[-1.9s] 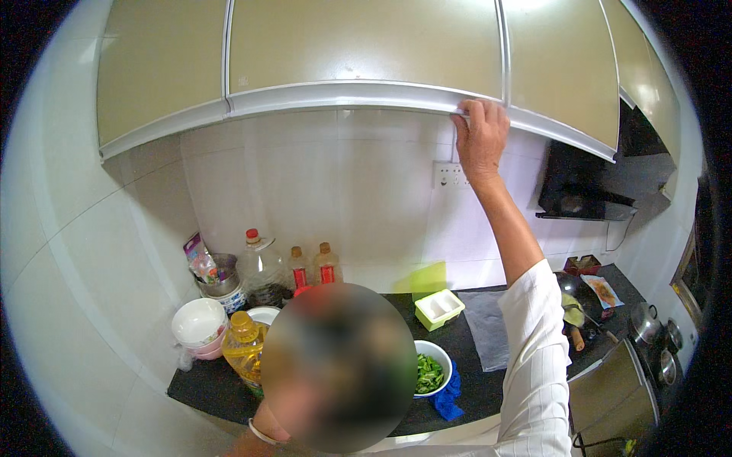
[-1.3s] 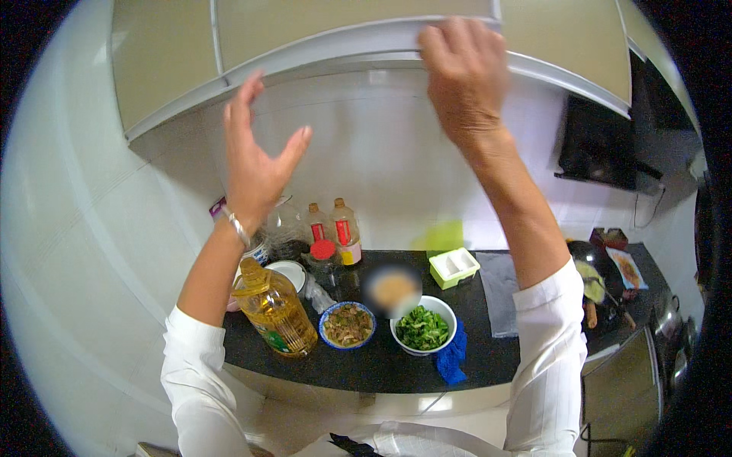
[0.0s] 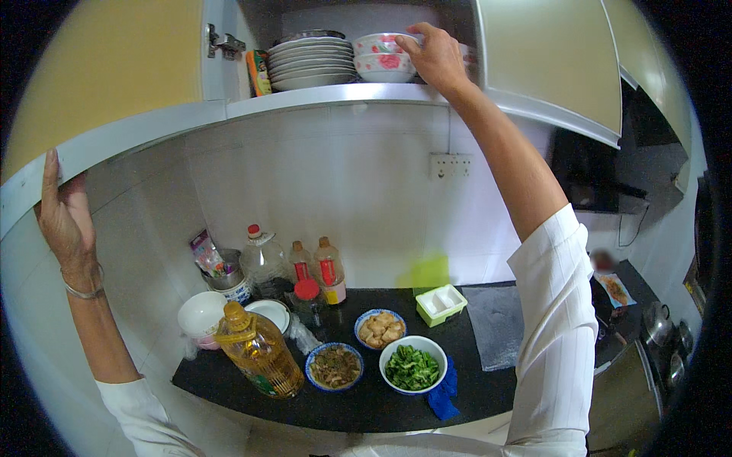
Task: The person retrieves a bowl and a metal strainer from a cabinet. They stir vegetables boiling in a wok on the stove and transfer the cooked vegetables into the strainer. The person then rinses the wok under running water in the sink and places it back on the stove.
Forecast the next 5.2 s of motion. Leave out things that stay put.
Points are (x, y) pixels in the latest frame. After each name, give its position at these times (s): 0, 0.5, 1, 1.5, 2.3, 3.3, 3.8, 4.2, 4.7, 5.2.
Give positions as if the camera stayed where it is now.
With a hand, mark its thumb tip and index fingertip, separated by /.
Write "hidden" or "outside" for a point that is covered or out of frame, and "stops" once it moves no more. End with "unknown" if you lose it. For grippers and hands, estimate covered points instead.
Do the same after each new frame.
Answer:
beige cabinet door with aluminium edge: (114, 74) (110, 89) (118, 87) hidden hidden hidden hidden hidden hidden hidden
small white floral bowl: (383, 43) (382, 44) (373, 16) (471, 181) (516, 415) (511, 375) (508, 377) (520, 379) (507, 385) (511, 386)
metal spatula with wooden handle: (606, 315) (606, 315) (606, 315) (606, 315) (606, 315) (606, 315) (606, 315) (615, 288) (604, 296) (620, 295)
left hand: (50, 170)/(55, 150) (52, 180)/(52, 152) (69, 183)/(65, 157) (226, 300)/(239, 264) (492, 421)/(496, 418) (495, 376)/(499, 380) (497, 383)/(497, 386) (512, 385)/(508, 389) (497, 393)/(499, 395) (506, 398)/(500, 396)
right hand: (397, 38)/(413, 29) (381, 35)/(402, 46) outside/(398, 5) (475, 198)/(468, 193) (516, 441)/(527, 431) (625, 335)/(625, 330) (619, 340)/(611, 331) (620, 296)/(620, 290) (616, 281)/(614, 283) (628, 274)/(628, 276)

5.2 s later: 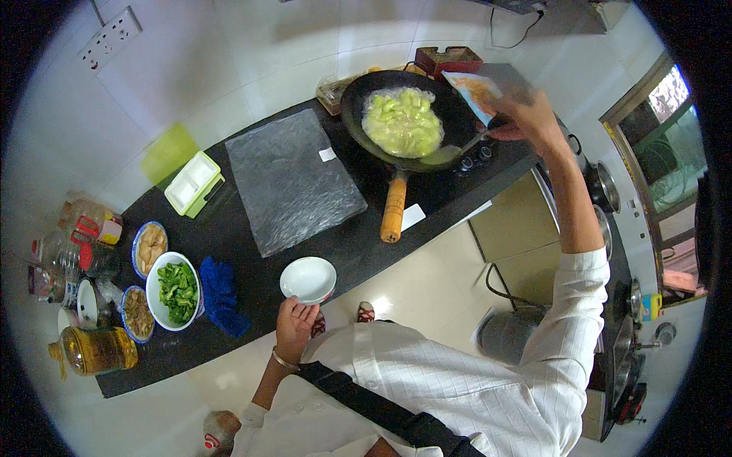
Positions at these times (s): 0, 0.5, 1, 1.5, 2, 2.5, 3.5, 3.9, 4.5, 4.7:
small white floral bowl: (308, 281) (308, 282) (319, 281) (317, 279) (317, 278) (307, 249) (384, 127) (371, 129) (285, 190) (250, 216)
metal spatula with wooden handle: (478, 137) (439, 126) (465, 136) (465, 130) (461, 158) (458, 161) (459, 160) (446, 155) (455, 162) (436, 155)
left hand: (301, 305)/(298, 295) (305, 312)/(298, 299) (302, 300)/(307, 293) (310, 307)/(304, 297) (303, 303)/(306, 294) (285, 268)/(293, 262) (372, 134)/(373, 135) (356, 142)/(360, 139) (291, 215)/(288, 213) (254, 238)/(254, 231)
right hand: (496, 102)/(497, 105) (446, 126)/(443, 123) (486, 111)/(484, 112) (492, 119)/(487, 120) (500, 156)/(492, 157) (493, 180)/(486, 176) (493, 215)/(491, 205) (497, 202)/(491, 193) (477, 176)/(473, 169) (447, 176)/(445, 170)

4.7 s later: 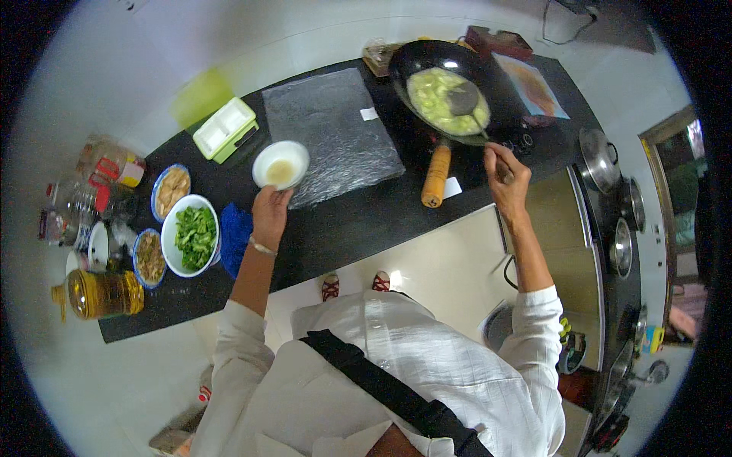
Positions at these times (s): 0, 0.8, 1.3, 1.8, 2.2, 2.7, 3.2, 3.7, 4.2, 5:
small white floral bowl: (280, 166) (252, 176) stops
metal spatula with wooden handle: (482, 130) (490, 113) (482, 91) (485, 115) (508, 121) (513, 112) (523, 106) (504, 98) (471, 97) (485, 116)
left hand: (281, 189)/(282, 183) (257, 197)/(258, 190) (259, 194)/(264, 191) (302, 244)/(299, 234) (309, 251)/(309, 242) stops
right hand: (493, 152)/(491, 146) (504, 122)/(501, 121) (503, 87)/(498, 90) (504, 113)/(499, 114) (546, 95)/(544, 98) (540, 76)/(541, 75) (533, 89)/(536, 90) (507, 106)/(506, 99) (487, 133)/(474, 121) (507, 121)/(503, 116)

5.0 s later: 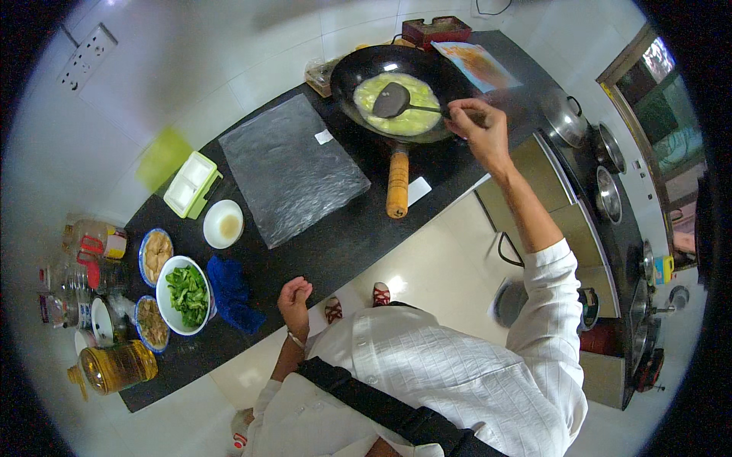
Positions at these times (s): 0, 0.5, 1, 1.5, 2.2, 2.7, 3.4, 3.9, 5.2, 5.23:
metal spatula with wooden handle: (432, 110) (437, 144) (438, 131) (416, 146) (400, 161) stops
left hand: (301, 286)/(301, 279) (300, 287)/(299, 279) (301, 286)/(300, 278) (306, 285)/(304, 277) (318, 340)/(314, 344) (313, 332)/(311, 335) (330, 378)/(330, 375) (303, 312)/(308, 306) (238, 237)/(245, 232) (242, 238)/(247, 231)
right hand: (453, 109)/(449, 106) (466, 201)/(449, 191) (453, 180)/(444, 173) (452, 185)/(445, 164) (347, 329)/(352, 333) (344, 338)/(350, 338) (381, 400)/(382, 400) (385, 401)/(385, 402) (353, 391)/(354, 391) (353, 390)/(354, 391)

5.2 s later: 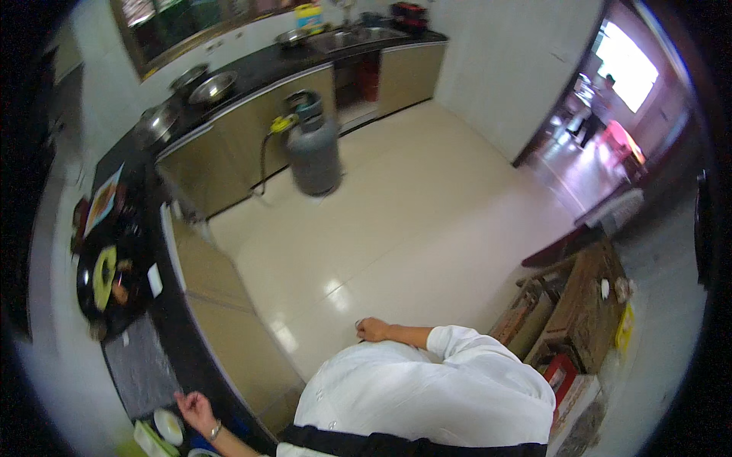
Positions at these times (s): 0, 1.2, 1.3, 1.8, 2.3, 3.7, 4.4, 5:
left hand: (177, 397)/(174, 391) (141, 361)/(114, 312) (127, 382)/(99, 338) unknown
right hand: (358, 335)/(363, 334) (369, 324)/(371, 324) (356, 326)/(358, 326) (328, 341)/(330, 340) (351, 338)/(354, 338) unknown

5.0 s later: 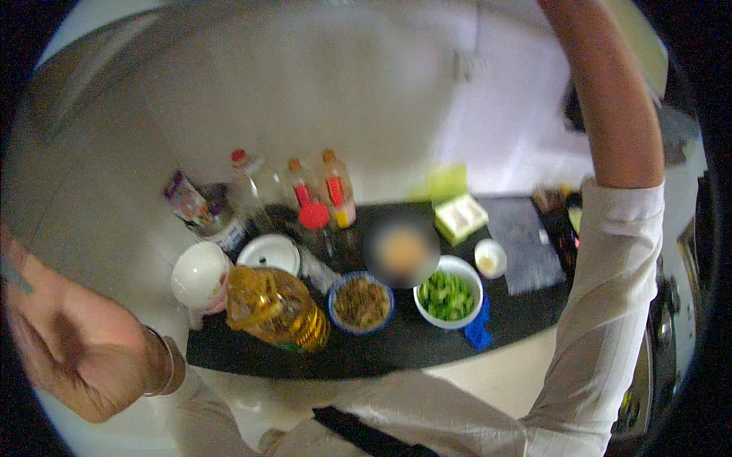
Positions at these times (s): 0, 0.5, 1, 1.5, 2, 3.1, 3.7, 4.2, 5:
metal spatula with wooden handle: (603, 261) (603, 261) (603, 261) (603, 261) (603, 261) (603, 261) (629, 241) (614, 238) (625, 234)
stainless steel bowl: (424, 2) (539, 274) (567, 416) (555, 409) (546, 306) (528, 280) stops

